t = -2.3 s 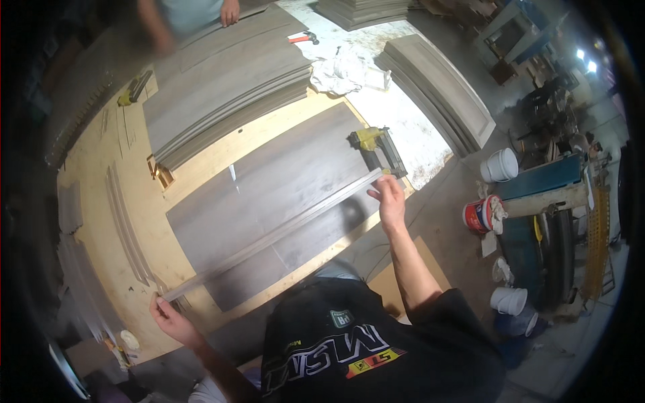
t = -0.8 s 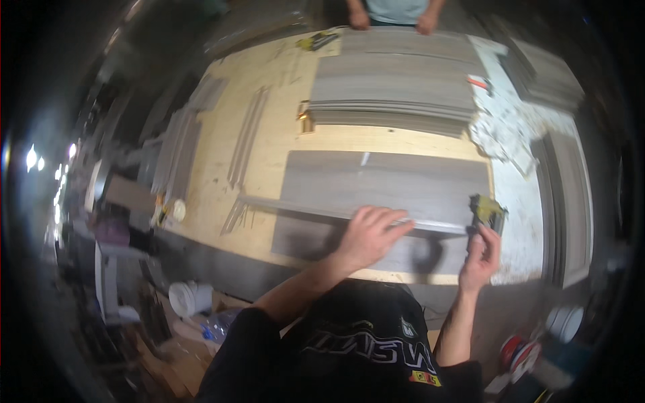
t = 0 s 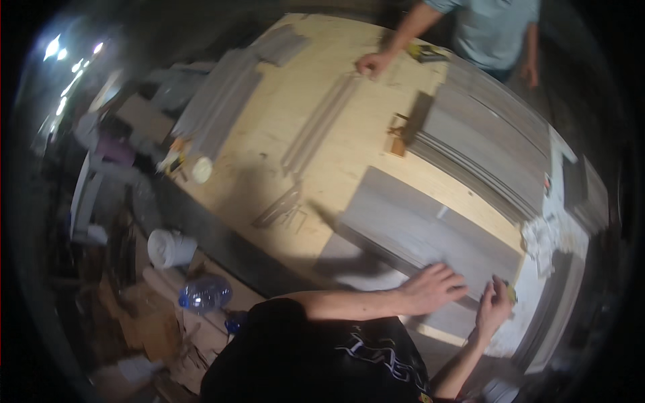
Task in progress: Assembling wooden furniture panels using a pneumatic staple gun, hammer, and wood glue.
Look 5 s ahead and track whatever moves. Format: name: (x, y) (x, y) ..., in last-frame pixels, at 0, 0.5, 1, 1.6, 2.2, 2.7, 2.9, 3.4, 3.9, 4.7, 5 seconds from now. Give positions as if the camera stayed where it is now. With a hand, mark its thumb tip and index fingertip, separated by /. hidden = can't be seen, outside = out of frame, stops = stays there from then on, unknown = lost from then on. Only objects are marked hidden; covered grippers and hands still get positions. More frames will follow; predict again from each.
grey wooden door panel: (403, 262) (404, 264) (443, 285) (453, 286) (453, 280) (465, 272) (459, 281) (450, 283) (451, 283) (476, 298) (478, 299)
claw hammer with orange handle: (546, 185) (546, 185) (546, 185) (545, 181) (558, 179) (552, 290) (540, 310) (528, 317) (531, 324) (510, 322) (510, 312)
left hand: (446, 296)/(463, 286) (433, 289)/(448, 282) (446, 298)/(466, 297) (449, 299)/(460, 283) (450, 300)/(463, 282) (479, 287)/(493, 280) (483, 293)/(494, 289) (487, 292)/(493, 290) (486, 292)/(494, 288) (490, 291)/(505, 290) (488, 290)/(501, 290)
right hand: (487, 284)/(493, 277) (474, 278)/(478, 272) (535, 292)/(534, 283) (533, 172)/(532, 168) (558, 178)/(556, 173) (544, 293)/(545, 279) (533, 319)/(533, 309) (519, 328)/(524, 320) (524, 329)/(525, 326) (504, 326)/(496, 316) (505, 316)/(497, 307)

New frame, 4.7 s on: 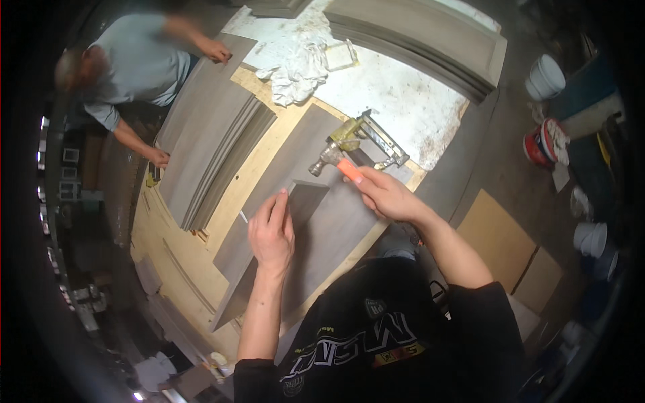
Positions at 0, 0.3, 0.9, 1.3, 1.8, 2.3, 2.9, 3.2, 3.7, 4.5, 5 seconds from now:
grey wooden door panel: (270, 247) (268, 247) (264, 247) (269, 243) (273, 246) (262, 254) (251, 269) (253, 269) (255, 272) (272, 270) (280, 256)
claw hammer with orange handle: (349, 169) (327, 174) (323, 170) (351, 161) (345, 171) (325, 176) (243, 256) (250, 241) (333, 152) (376, 106) (376, 106)
left hand: (286, 210)/(285, 192) (285, 213)/(285, 196) (287, 215)/(286, 201) (282, 224)/(283, 209) (256, 271)/(251, 261) (260, 268)/(254, 260) (254, 276)/(243, 274) (255, 277)/(245, 276) (244, 297)/(235, 293) (233, 328)/(233, 325) (253, 311)/(243, 305)
right hand: (357, 175)/(348, 180) (339, 176)/(330, 181) (335, 176)/(320, 168) (354, 172)/(352, 174) (353, 180)/(348, 185) (341, 182)/(336, 191) (267, 257)/(263, 240) (273, 245)/(272, 228) (339, 159)/(340, 143) (335, 155)/(338, 156) (335, 182)/(333, 153)

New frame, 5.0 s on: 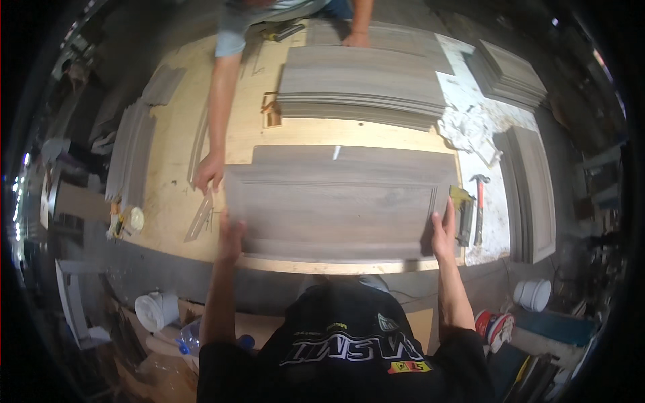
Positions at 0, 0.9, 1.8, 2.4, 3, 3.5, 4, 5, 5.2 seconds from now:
grey wooden door panel: (338, 212) (360, 225) (369, 224) (418, 217) (419, 220) (357, 227) (341, 223) (337, 200) (345, 205)
claw hammer with orange handle: (480, 201) (480, 201) (480, 201) (478, 200) (485, 220) (484, 210) stops
left hand: (244, 222)/(235, 207) (210, 214)/(213, 219) (228, 207)/(223, 203) (422, 223)/(421, 207) (437, 226)/(437, 214) (299, 211)/(291, 210) (239, 218)/(231, 222) (229, 205)/(235, 201) (250, 220)/(252, 218)
right hand: (433, 214)/(446, 197) (460, 219)/(458, 219) (442, 232)/(444, 222) (475, 210)/(480, 205) (483, 223)/(478, 222) (472, 206)/(467, 196) (468, 213)/(467, 205) (465, 218)/(461, 214) (448, 228)/(449, 224)

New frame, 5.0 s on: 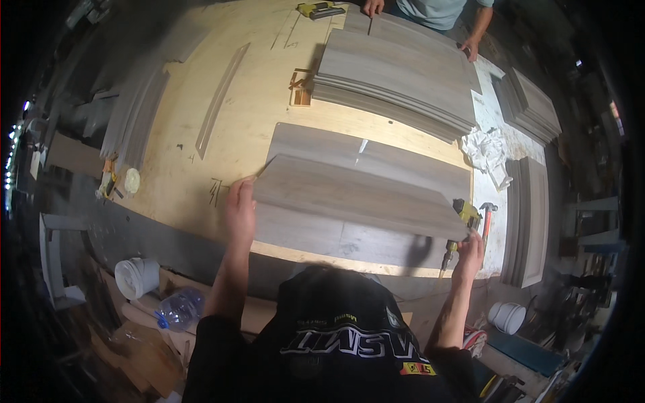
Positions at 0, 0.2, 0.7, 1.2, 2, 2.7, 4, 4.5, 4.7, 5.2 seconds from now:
grey wooden door panel: (363, 196) (367, 200) (381, 213) (390, 217) (365, 221) (366, 208) (330, 215) (353, 212) (361, 213) (396, 197)
left hand: (246, 183)/(251, 178) (261, 200)/(262, 198) (262, 198)/(258, 203) (257, 204)/(254, 209) (266, 221)/(256, 199) (284, 231)/(273, 210) (275, 229)/(265, 214) (271, 232)/(267, 222) (262, 230)/(258, 223) (245, 152)/(247, 160)
right hand: (474, 235)/(469, 230) (453, 240)/(453, 236) (429, 242)/(432, 241) (430, 244)/(431, 244) (453, 228)/(461, 222) (455, 219)/(476, 205) (452, 226)/(467, 211) (434, 248)/(444, 239) (443, 253)/(452, 245) (478, 212)/(476, 207)

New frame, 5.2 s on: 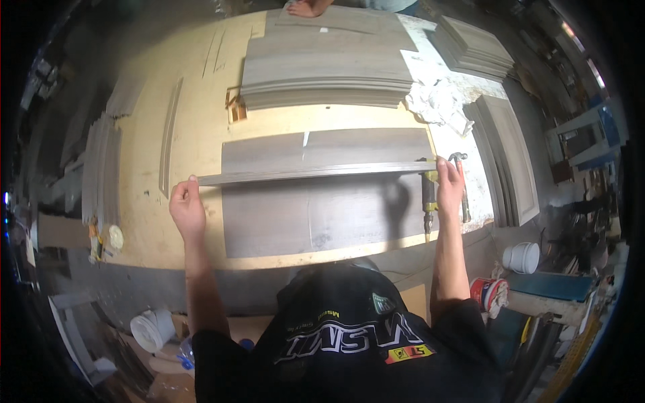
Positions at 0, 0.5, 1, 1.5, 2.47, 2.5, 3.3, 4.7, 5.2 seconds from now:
grey wooden door panel: (317, 172) (337, 180) (466, 199) (530, 171) (512, 162) (515, 161) (501, 145) stops
pair of mitred wooden strips: (168, 136) (168, 136) (168, 136) (168, 136) (168, 136) (168, 136) (168, 136) (178, 125) (181, 114)
left hand: (194, 178)/(199, 185) (235, 166)/(231, 163) (373, 111)/(399, 124) (507, 174)/(505, 178) (378, 216)/(384, 218) (378, 217)/(382, 219) (236, 216)/(234, 213) (182, 176)/(175, 160) (185, 155)/(176, 138)
right hand: (439, 164)/(438, 159) (426, 194)/(424, 190) (488, 264)/(482, 255) (535, 232)/(531, 225) (524, 218)/(528, 225) (525, 219)/(529, 226) (315, 224)/(321, 199) (240, 211)/(255, 188) (236, 210)/(251, 189)

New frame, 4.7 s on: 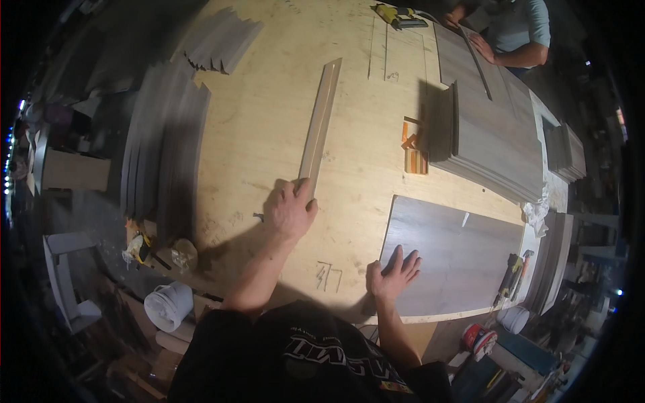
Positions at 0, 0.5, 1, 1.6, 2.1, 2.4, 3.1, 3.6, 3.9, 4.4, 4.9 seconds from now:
pair of mitred wooden strips: (319, 131) (333, 121) (405, 91) stops
bunch of four mitred wooden strips: (186, 161) (186, 161) (186, 161) (186, 161) (186, 161) (187, 165) (221, 173) (298, 182) (317, 177) (323, 173) (338, 177)
left hand: (314, 205)/(305, 180) (327, 181)/(318, 152) (395, 132)/(381, 103) (309, 253)/(305, 236) (258, 268)/(253, 256) (184, 233)/(164, 220) (214, 253)/(213, 232) (284, 244)/(283, 239) (293, 236)/(283, 230) (306, 217)/(298, 188) (268, 203)/(262, 177)
right hand: (377, 264)/(401, 247) (374, 263)/(398, 247) (371, 264)/(396, 248) (375, 262)/(399, 245) (384, 254)/(406, 239) (386, 252)/(407, 238) (224, 230)/(230, 218) (304, 236)/(321, 226) (328, 228)/(340, 219) (351, 225)/(361, 208) (363, 232)/(371, 217)

